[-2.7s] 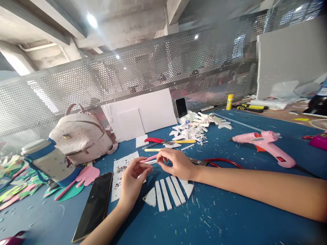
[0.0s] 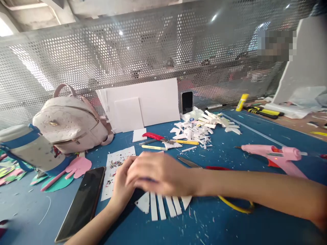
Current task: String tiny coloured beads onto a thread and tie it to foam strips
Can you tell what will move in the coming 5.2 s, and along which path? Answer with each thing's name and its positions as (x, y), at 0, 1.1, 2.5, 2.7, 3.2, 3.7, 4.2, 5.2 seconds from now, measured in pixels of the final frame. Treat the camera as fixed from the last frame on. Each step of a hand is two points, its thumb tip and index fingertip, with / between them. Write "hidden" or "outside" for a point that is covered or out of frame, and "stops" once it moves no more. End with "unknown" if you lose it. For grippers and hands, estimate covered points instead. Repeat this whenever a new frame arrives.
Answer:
thin clear thread: hidden (149, 165) (150, 160) (150, 161) (150, 161) (150, 162) (162, 152) (162, 152)
left hand: (147, 168)/(143, 163) (146, 168)/(142, 164) (140, 172)/(146, 175) (119, 159)/(123, 158) (115, 164)/(118, 166) (114, 168)/(116, 171) (115, 162)/(116, 165) (118, 161)/(128, 152)
right hand: (137, 197)/(129, 204) (151, 164)/(150, 165) (153, 159)/(153, 162) (153, 160)/(153, 162) (153, 160)/(153, 163) (153, 161)/(152, 164) (163, 136)/(162, 138) (160, 139)/(159, 142)

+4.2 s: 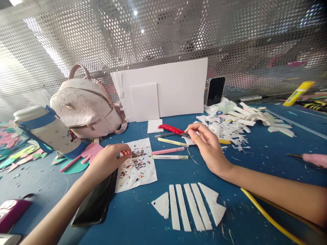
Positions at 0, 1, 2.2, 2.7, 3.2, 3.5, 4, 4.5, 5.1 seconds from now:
thin clear thread: (188, 150) (188, 150) (189, 151) (193, 152) (195, 152) (176, 152) (171, 165) stops
left hand: (129, 153)/(131, 156) (133, 153)/(144, 144) (139, 151)/(146, 140) (139, 149)/(146, 135) (140, 147)/(145, 125) (167, 161)/(162, 141) (167, 166)/(162, 151) stops
right hand: (191, 130)/(188, 132) (187, 134)/(184, 136) (186, 135)/(183, 139) (188, 136)/(185, 140) (189, 137)/(184, 141) (180, 150)/(180, 154) (176, 164)/(177, 168) stops

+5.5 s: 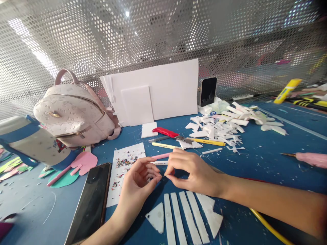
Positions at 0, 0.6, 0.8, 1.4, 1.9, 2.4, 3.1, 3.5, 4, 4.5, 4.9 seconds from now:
thin clear thread: (164, 176) (164, 176) (164, 175) (164, 175) (164, 175) (164, 176) (164, 182) (165, 183) (167, 185) (167, 189) (167, 179)
left hand: (160, 175)/(155, 161) (160, 175)/(155, 161) (161, 175)/(156, 161) (161, 175)/(156, 163) (160, 175)/(156, 162) (161, 176)/(156, 163) (162, 178)/(159, 165) (161, 180)/(159, 167) (164, 184)/(162, 175) (164, 184)/(163, 177) (162, 186)/(163, 181)
right hand: (170, 174)/(173, 179) (170, 174)/(172, 178) (170, 174)/(171, 179) (170, 173)/(172, 179) (169, 173)/(173, 178) (169, 174)/(172, 178) (167, 179)/(170, 184) (167, 181)/(168, 185) (170, 183)/(170, 185) (168, 191)/(171, 189) (167, 168)/(169, 171)

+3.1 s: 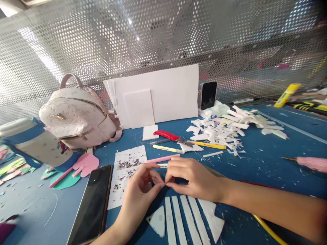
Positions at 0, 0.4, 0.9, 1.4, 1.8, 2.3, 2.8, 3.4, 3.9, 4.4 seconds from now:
thin clear thread: (166, 184) (166, 186) (168, 188) (168, 192) (168, 182) (171, 175) (171, 175) (166, 182) stops
left hand: (163, 181)/(160, 168) (162, 183)/(160, 170) (165, 187)/(164, 178) (165, 187)/(164, 180) (163, 189)/(164, 184) (173, 208)/(180, 208) (170, 202)/(177, 202) (161, 185)/(165, 186) (115, 160)/(115, 162) (115, 165)/(117, 167)
right hand: (168, 182)/(171, 187) (168, 184)/(169, 188) (171, 186)/(171, 188) (169, 194)/(173, 192) (169, 171)/(171, 173) (171, 163)/(170, 166) (172, 164)/(169, 165) (168, 179)/(169, 183) stops

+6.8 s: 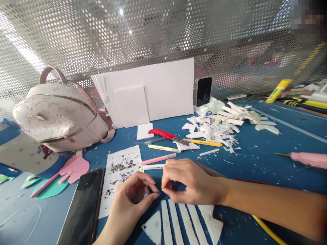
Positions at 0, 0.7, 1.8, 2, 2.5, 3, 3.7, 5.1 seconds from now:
thin clear thread: (161, 191) (160, 191) (163, 194) (162, 183) (163, 192) (160, 192) (160, 185) (160, 186)
left hand: (157, 191)/(154, 187) (156, 191)/(153, 187) (162, 203)/(160, 205) (171, 227)/(176, 231) (160, 204)/(163, 212) (153, 195)/(154, 197) (127, 167)/(132, 169) (137, 171)/(142, 174)
right hand: (166, 189)/(168, 192) (166, 191)/(167, 193) (165, 186)/(164, 189) (166, 172)/(165, 175) (163, 187)/(158, 186) (163, 189)/(162, 191) (164, 184)/(165, 188) (165, 185)/(165, 189)

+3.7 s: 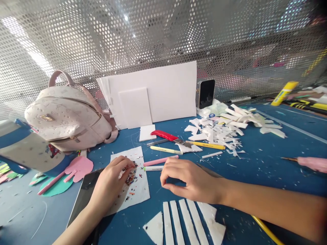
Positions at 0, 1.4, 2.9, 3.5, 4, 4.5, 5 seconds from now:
tiny coloured bead: hidden hidden hidden (152, 184) (157, 190) stops
left hand: (130, 167)/(134, 170) (139, 172)/(144, 175) (141, 174)/(144, 177) (146, 184)/(148, 187) (154, 190)/(154, 182) stops

